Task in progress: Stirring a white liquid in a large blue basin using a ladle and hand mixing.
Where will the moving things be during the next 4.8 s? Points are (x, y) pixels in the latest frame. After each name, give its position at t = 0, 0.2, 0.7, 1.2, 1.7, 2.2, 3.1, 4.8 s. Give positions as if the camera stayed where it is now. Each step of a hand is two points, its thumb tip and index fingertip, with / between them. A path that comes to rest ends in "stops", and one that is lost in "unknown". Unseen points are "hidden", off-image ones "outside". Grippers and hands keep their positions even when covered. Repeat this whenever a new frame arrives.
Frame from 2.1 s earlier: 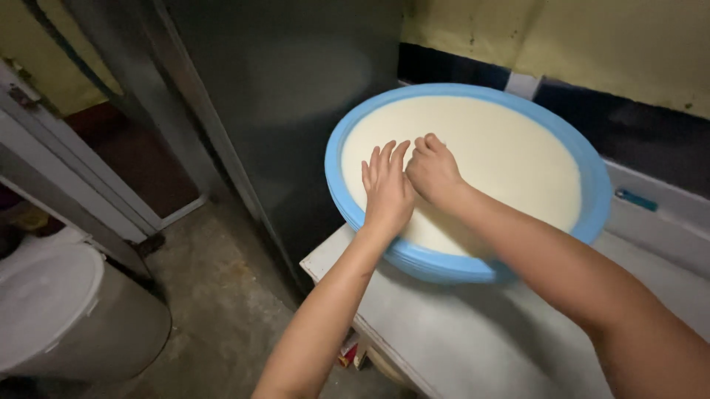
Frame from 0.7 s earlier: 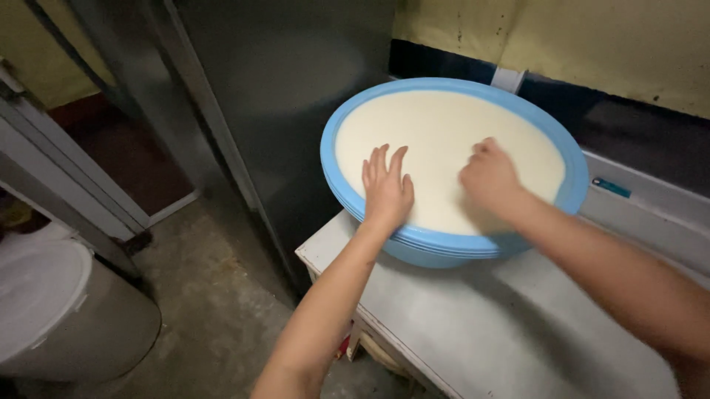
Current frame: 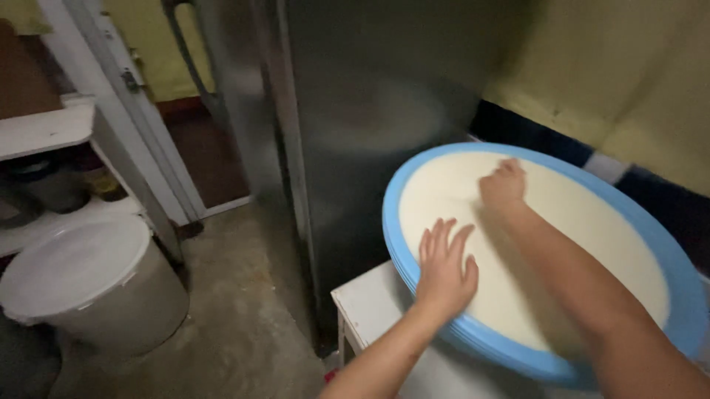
white plastic slotted ladle: hidden (515, 197) (681, 238) (610, 225) (552, 213) (503, 204) hidden (690, 236)
left hand: (470, 261)/(472, 226) (469, 262)/(472, 229) (476, 266)/(477, 242) (478, 270)/(477, 241) (463, 258)/(462, 224) (466, 266)/(462, 226) (476, 270)/(473, 229) (453, 272)/(458, 229)
right hand: (495, 186)/(496, 192) (531, 187)/(533, 193) (636, 250)/(641, 258) (565, 288)/(567, 297) (468, 221)/(472, 225) (523, 198)/(525, 201) (603, 298)/(607, 311) (639, 255)/(646, 262)

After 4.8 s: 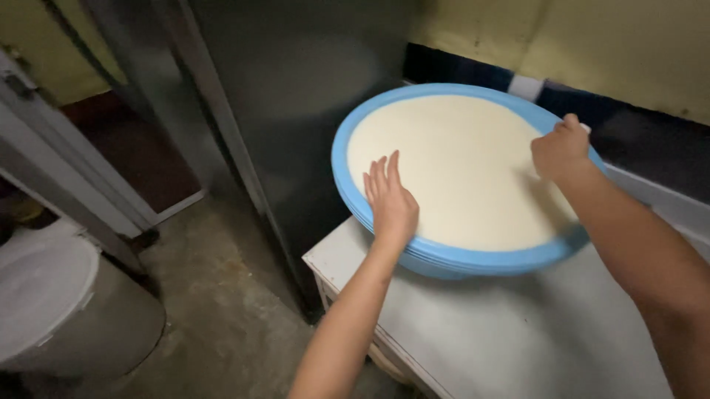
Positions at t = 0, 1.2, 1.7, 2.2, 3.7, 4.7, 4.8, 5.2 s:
white plastic slotted ladle: (584, 130) (546, 131) (462, 205) hidden (515, 200) (450, 196) (440, 191) (407, 164)
left hand: (397, 195)/(394, 155) (404, 193)/(403, 153) (401, 191)/(404, 149) (405, 189)/(407, 148) (409, 197)/(414, 156) (408, 194)/(410, 153) stops
right hand: (549, 155)/(555, 160) (664, 102)/outside (490, 177)/(505, 164) (424, 151)/(428, 152) (534, 193)/(561, 186) (467, 181)/(478, 166) (451, 172)/(461, 165) (416, 143)/(422, 144)

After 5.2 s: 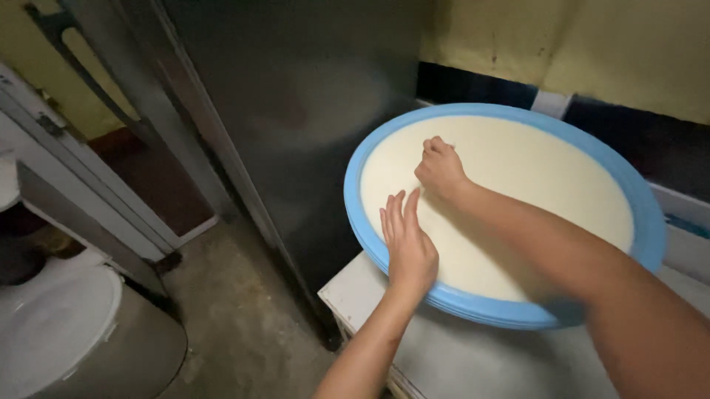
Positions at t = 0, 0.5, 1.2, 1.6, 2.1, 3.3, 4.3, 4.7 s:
white plastic slotted ladle: (422, 188) hidden hidden hidden (458, 125) (532, 233) (560, 184) (484, 236)
left hand: (418, 230)/(419, 186) (412, 226)/(416, 184) (417, 229)/(421, 188) (417, 230)/(420, 188) (413, 228)/(415, 183) (411, 235)/(413, 195) stops
right hand: (430, 166)/(437, 166) (484, 154)/(492, 156) (536, 212)/(540, 220) (445, 204)/(447, 208) (439, 151)/(446, 148) (550, 228)/(582, 214) outside (519, 211)/(530, 199)

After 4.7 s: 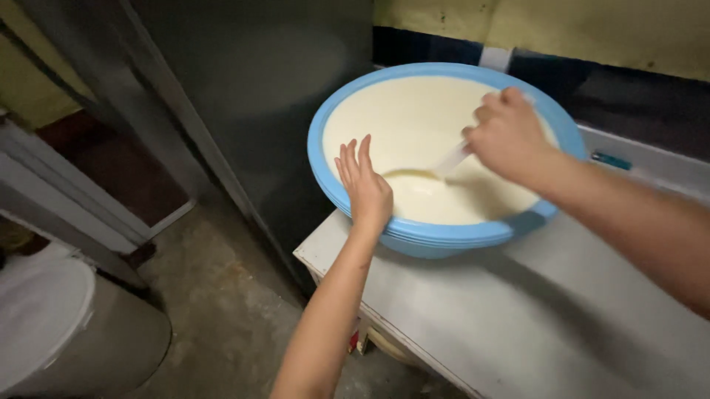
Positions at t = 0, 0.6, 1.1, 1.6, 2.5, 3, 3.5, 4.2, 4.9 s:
white plastic slotted ladle: (439, 172) (396, 148) (405, 76) (421, 109) (457, 184) (408, 98) (393, 85) (418, 128) (448, 181)
right hand: (467, 145)/(476, 133) (392, 119)/(397, 119) (392, 106)/(397, 108) (405, 144)/(412, 142) (460, 162)/(460, 165) (389, 135)/(392, 128) (381, 109)/(387, 110) (434, 159)/(428, 157) (452, 161)/(449, 163)

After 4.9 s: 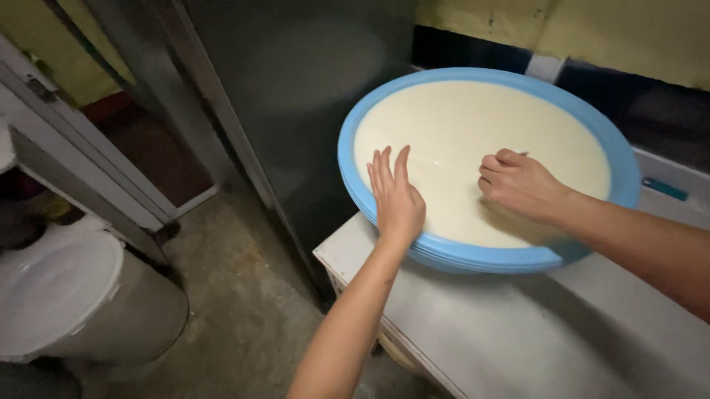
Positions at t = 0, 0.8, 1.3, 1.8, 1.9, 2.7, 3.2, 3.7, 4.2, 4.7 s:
white plastic slotted ladle: (485, 197) (431, 84) (463, 121) (542, 158) (562, 168) (475, 95) (432, 74) (472, 111) (556, 154) (489, 190)
right hand: (492, 176)/(488, 178) (416, 108)/(421, 107) (433, 149)/(439, 145) (510, 194)/(510, 195) (523, 195)/(524, 194) (446, 134)/(452, 125) (420, 105)/(427, 105) (444, 136)/(450, 136) (515, 186)/(519, 187) (498, 171)/(497, 171)

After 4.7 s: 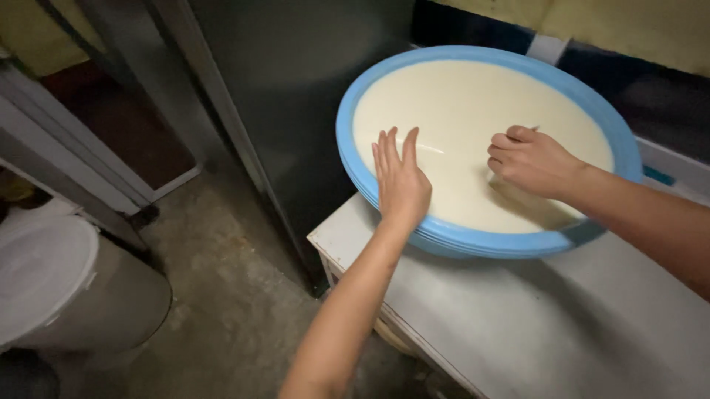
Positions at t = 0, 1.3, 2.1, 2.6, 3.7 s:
white plastic slotted ladle: (491, 177) (493, 49) (509, 105) (522, 147) (446, 74)
left hand: (410, 169)/(416, 129) (395, 167)/(398, 125) (405, 171)/(408, 135) (405, 169)/(409, 132) (398, 168)/(403, 127)
right hand: (502, 158)/(500, 158) (493, 99)/(489, 90) (534, 175)/(542, 172) (480, 171)/(483, 168) (422, 100)/(429, 100)

